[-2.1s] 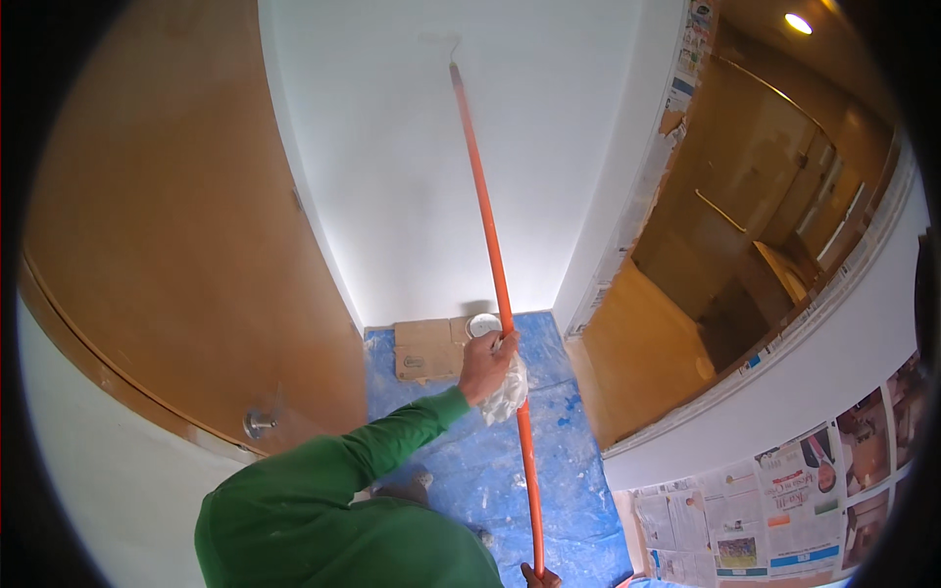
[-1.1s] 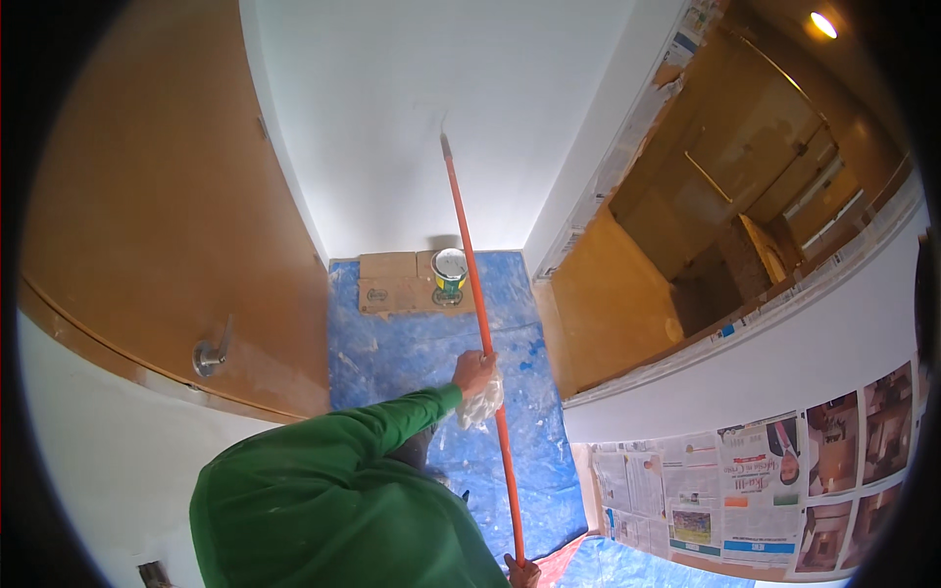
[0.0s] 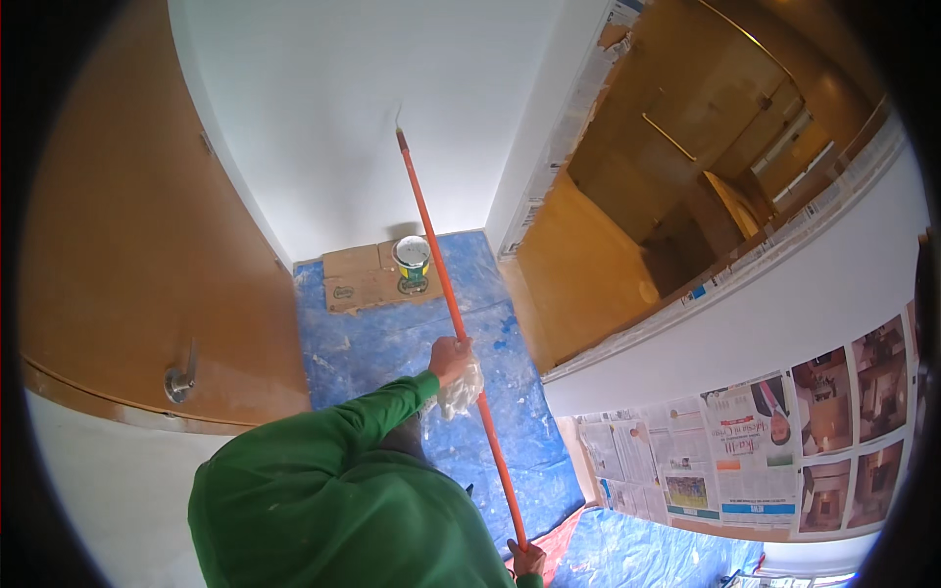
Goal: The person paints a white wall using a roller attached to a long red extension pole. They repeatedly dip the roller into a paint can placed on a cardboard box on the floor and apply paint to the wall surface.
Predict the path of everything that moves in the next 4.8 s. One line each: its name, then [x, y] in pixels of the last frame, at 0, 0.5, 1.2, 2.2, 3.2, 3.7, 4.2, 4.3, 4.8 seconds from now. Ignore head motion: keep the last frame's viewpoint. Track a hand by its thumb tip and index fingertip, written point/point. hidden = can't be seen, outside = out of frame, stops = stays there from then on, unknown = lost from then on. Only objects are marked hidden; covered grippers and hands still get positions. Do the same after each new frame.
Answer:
paint roller on red extension pole: [462, 335] [500, 367] [513, 327] [485, 330] [496, 306] [517, 305] [514, 299] stops
white rag: [460, 391] [503, 415] [491, 344] [367, 319] [325, 265] [339, 268] [335, 258] [340, 247] [335, 259]
left hand: [471, 341]/[463, 356] [510, 371]/[503, 385] [497, 309]/[495, 318] [381, 290]/[369, 294] [340, 241]/[325, 245] [349, 242]/[341, 246] [346, 231]/[332, 237] [352, 220]/[338, 226] [348, 234]/[332, 237]
right hand: [511, 542]/[515, 551] [569, 527]/[581, 531] [599, 418]/[617, 412] [525, 433]/[535, 442] [518, 389]/[527, 401] [553, 383]/[562, 395] [555, 377]/[565, 390] [549, 380]/[560, 393] [536, 381]/[546, 395]

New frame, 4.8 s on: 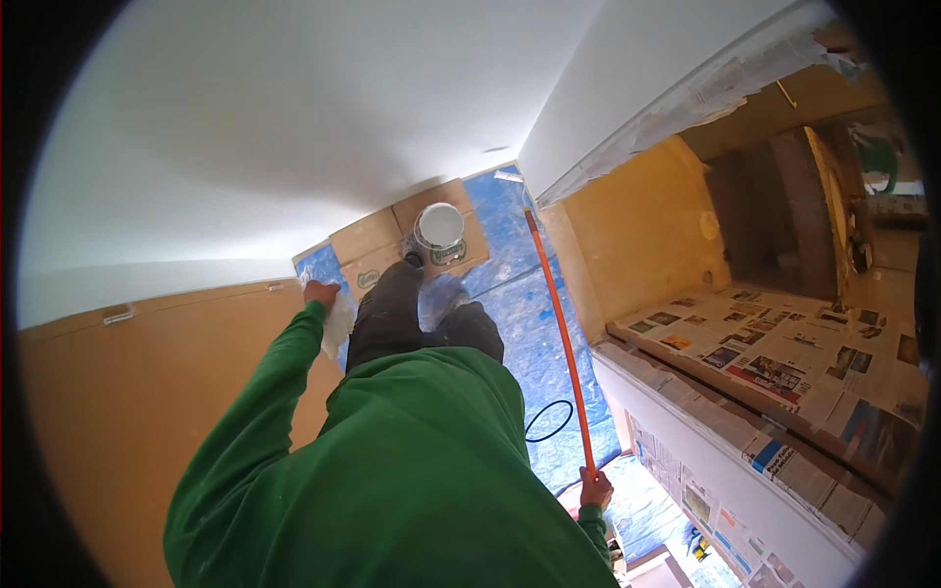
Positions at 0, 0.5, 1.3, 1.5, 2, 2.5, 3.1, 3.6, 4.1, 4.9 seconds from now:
paint roller on red extension pole: [566, 335] [579, 327] [572, 334] [578, 330] [581, 330] [593, 363] [600, 370] [594, 403] [596, 434] [566, 434]
white rag: [337, 323] [341, 341] [332, 328] [335, 348] [333, 398] [344, 387] [351, 446] [334, 420] [366, 439] [536, 468]
left hand: [340, 285]/[322, 286] [337, 308]/[322, 308] [327, 289]/[314, 292] [329, 310]/[315, 313] [323, 359]/[315, 363] [335, 356]/[335, 357] [346, 423]/[339, 421] [333, 396]/[325, 395] [361, 413]/[349, 413] [560, 446]/[548, 435]
right hand: [583, 470]/[591, 476] [596, 466]/[603, 472] [593, 476]/[600, 483] [604, 471]/[612, 477] [628, 454]/[641, 458] [613, 415]/[630, 417] [604, 382]/[621, 385] [586, 407]/[602, 405] [599, 454]/[609, 452] [605, 519]/[596, 520]

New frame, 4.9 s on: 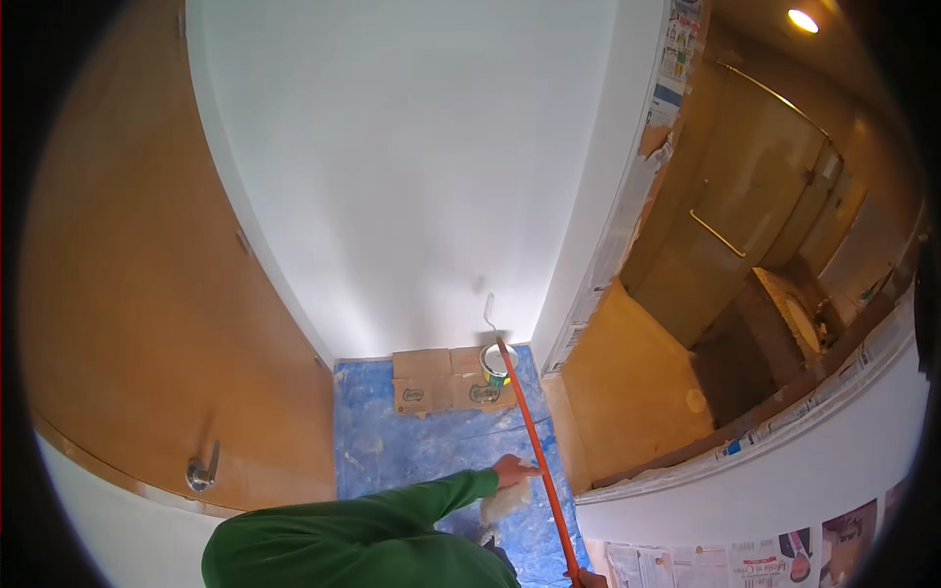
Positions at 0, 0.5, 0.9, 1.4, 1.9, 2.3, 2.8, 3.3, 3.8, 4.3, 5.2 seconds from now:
paint roller on red extension pole: [538, 453] [523, 396] [523, 403] [517, 454] [508, 468] [494, 451] [484, 442] [496, 466] [510, 456] [515, 399] [509, 450]
white rag: [506, 500] [505, 479] [496, 415] [502, 483] [502, 509] [490, 482] [477, 458] [491, 505] [502, 527] [506, 502] [499, 519]
left hand: [532, 468]/[522, 467] [536, 438]/[535, 443] [522, 370]/[523, 371] [522, 447]/[520, 449] [520, 475]/[517, 480] [503, 452]/[497, 460] [488, 431]/[482, 438] [502, 468]/[494, 475] [520, 488]/[516, 495] [530, 453]/[524, 460] [523, 479]/[517, 485]
right hand: [579, 570]/[568, 575] outside outside outside outside [536, 580]/[530, 587] [514, 535]/[510, 544] outside outside outside outside

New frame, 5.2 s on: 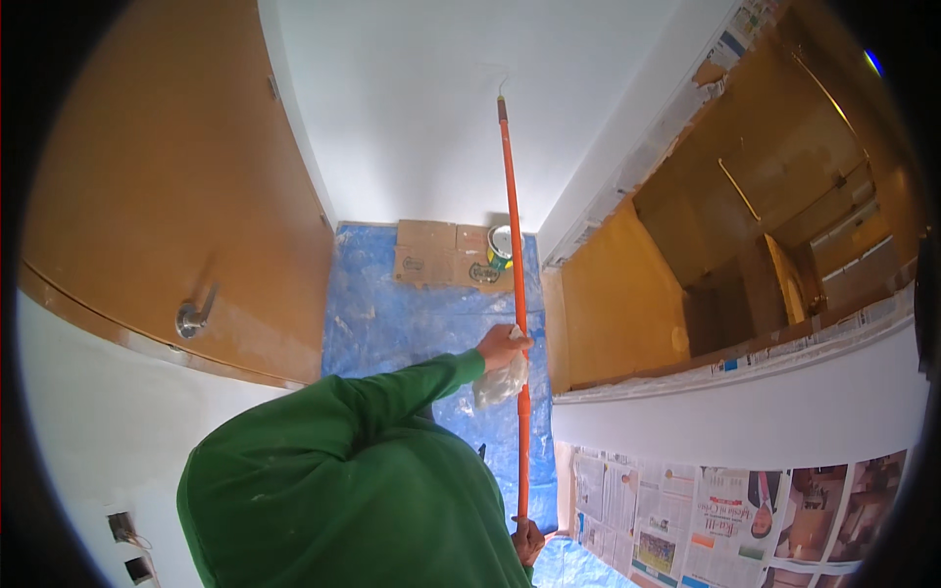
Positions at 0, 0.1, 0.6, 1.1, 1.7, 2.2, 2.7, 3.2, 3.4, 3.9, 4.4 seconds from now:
paint roller on red extension pole: [520, 309] [514, 316] [496, 334] [481, 323] [478, 321] [482, 326] [472, 338] [462, 322] [456, 316] [458, 316] [467, 323]
white rag: [500, 381] [496, 377] [483, 375] [471, 346] [467, 349] [467, 385] [458, 380] [454, 347] [445, 333] [446, 345] [450, 383]
left hand: [532, 340]/[523, 347] [525, 339]/[517, 348] [503, 340]/[497, 346] [486, 313]/[476, 322] [481, 318]/[470, 324] [487, 346]/[481, 352] [476, 343]/[469, 348] [467, 316]/[458, 323] [459, 305]/[450, 312] [462, 314]/[452, 321] [473, 347]/[463, 354]
right hand: [525, 519]/[516, 519] [522, 520]/[513, 520] [514, 506]/[504, 512] [504, 448]/[496, 460] [499, 457]/[491, 465] [492, 528]/[481, 530] [486, 511]/[477, 518] [479, 452]/[470, 465] [467, 424]/[461, 438] [461, 479]/[460, 475] [467, 536]/[466, 533]

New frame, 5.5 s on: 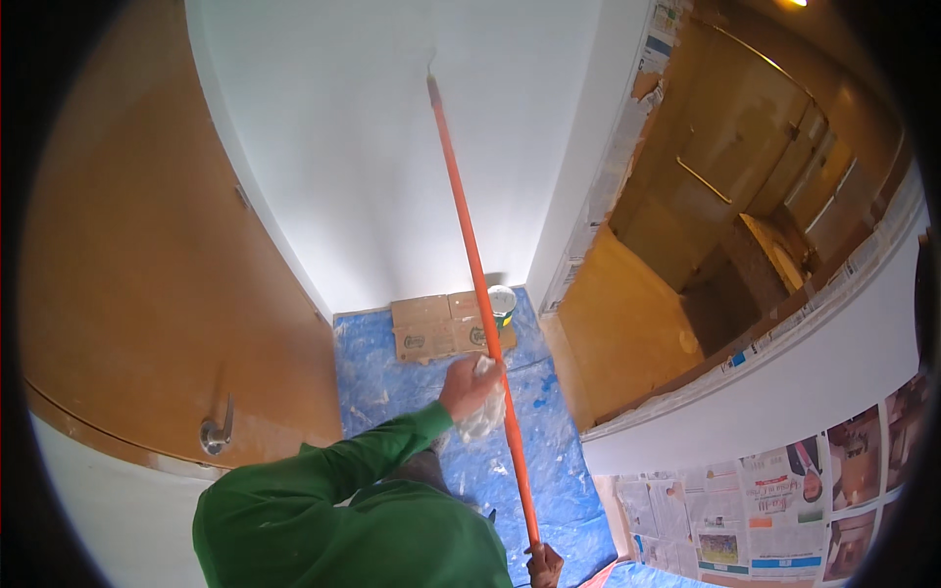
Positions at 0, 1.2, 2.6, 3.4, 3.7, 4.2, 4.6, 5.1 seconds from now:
paint roller on red extension pole: [487, 312] [490, 267] [512, 292] [511, 385] [509, 386] [484, 364] [496, 356] [520, 373]
white rag: [484, 412] [482, 362] [514, 389] [509, 444] [508, 429] [479, 388] [490, 381] [525, 417]
left hand: [500, 367]/[495, 372] [505, 313]/[499, 324] [530, 332]/[522, 347] [526, 402]/[520, 418] [518, 390]/[514, 406] [487, 358]/[479, 372] [496, 350]/[492, 363] [531, 376]/[523, 391]
right hand: [540, 546]/[529, 550] [538, 511]/[525, 514] [562, 527]/[550, 529] [580, 575]/[570, 580] [579, 550]/[571, 562] [533, 450]/[532, 468] [547, 443]/[546, 461] [596, 539]/[591, 541]

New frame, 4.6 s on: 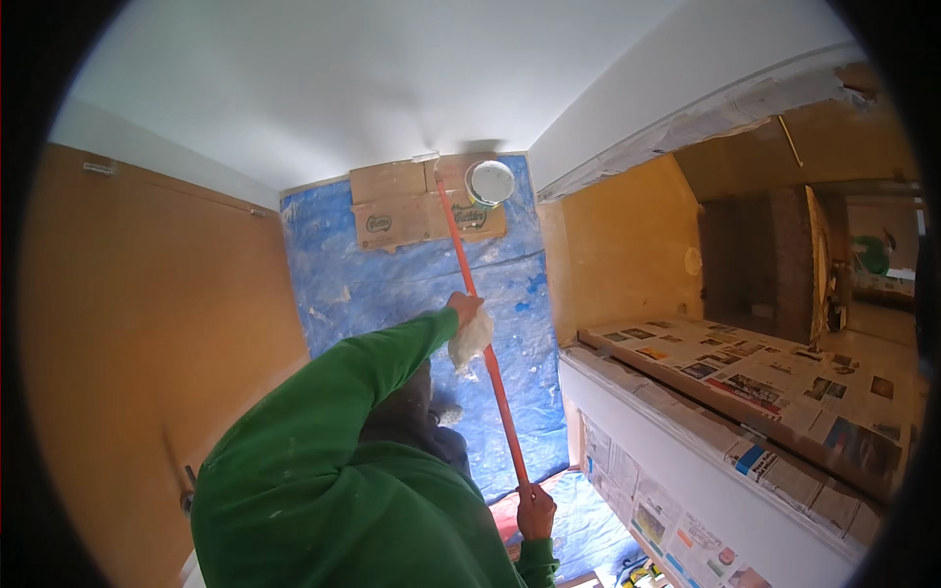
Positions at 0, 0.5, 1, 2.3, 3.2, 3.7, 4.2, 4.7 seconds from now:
paint roller on red extension pole: [482, 326] [511, 363] [540, 395] [571, 383] [506, 363] [489, 333] [474, 348] [472, 394]
white rag: [470, 340] [508, 417] [524, 469] [537, 471] [499, 407] [480, 357] [463, 357] [466, 445]
left hand: [483, 298]/[476, 311] [524, 373]/[511, 380] [552, 433]/[539, 435] [578, 442]/[564, 436] [513, 365]/[500, 369] [491, 321]/[480, 328] [473, 320]/[469, 327] [480, 409]/[473, 409]
right hand: [528, 485]/[523, 493] [551, 547]/[546, 546] [546, 548]/[543, 544] [549, 528]/[539, 524] [545, 528]/[539, 529] [539, 488]/[534, 496] [519, 504]/[512, 507] [512, 560]/[507, 557]

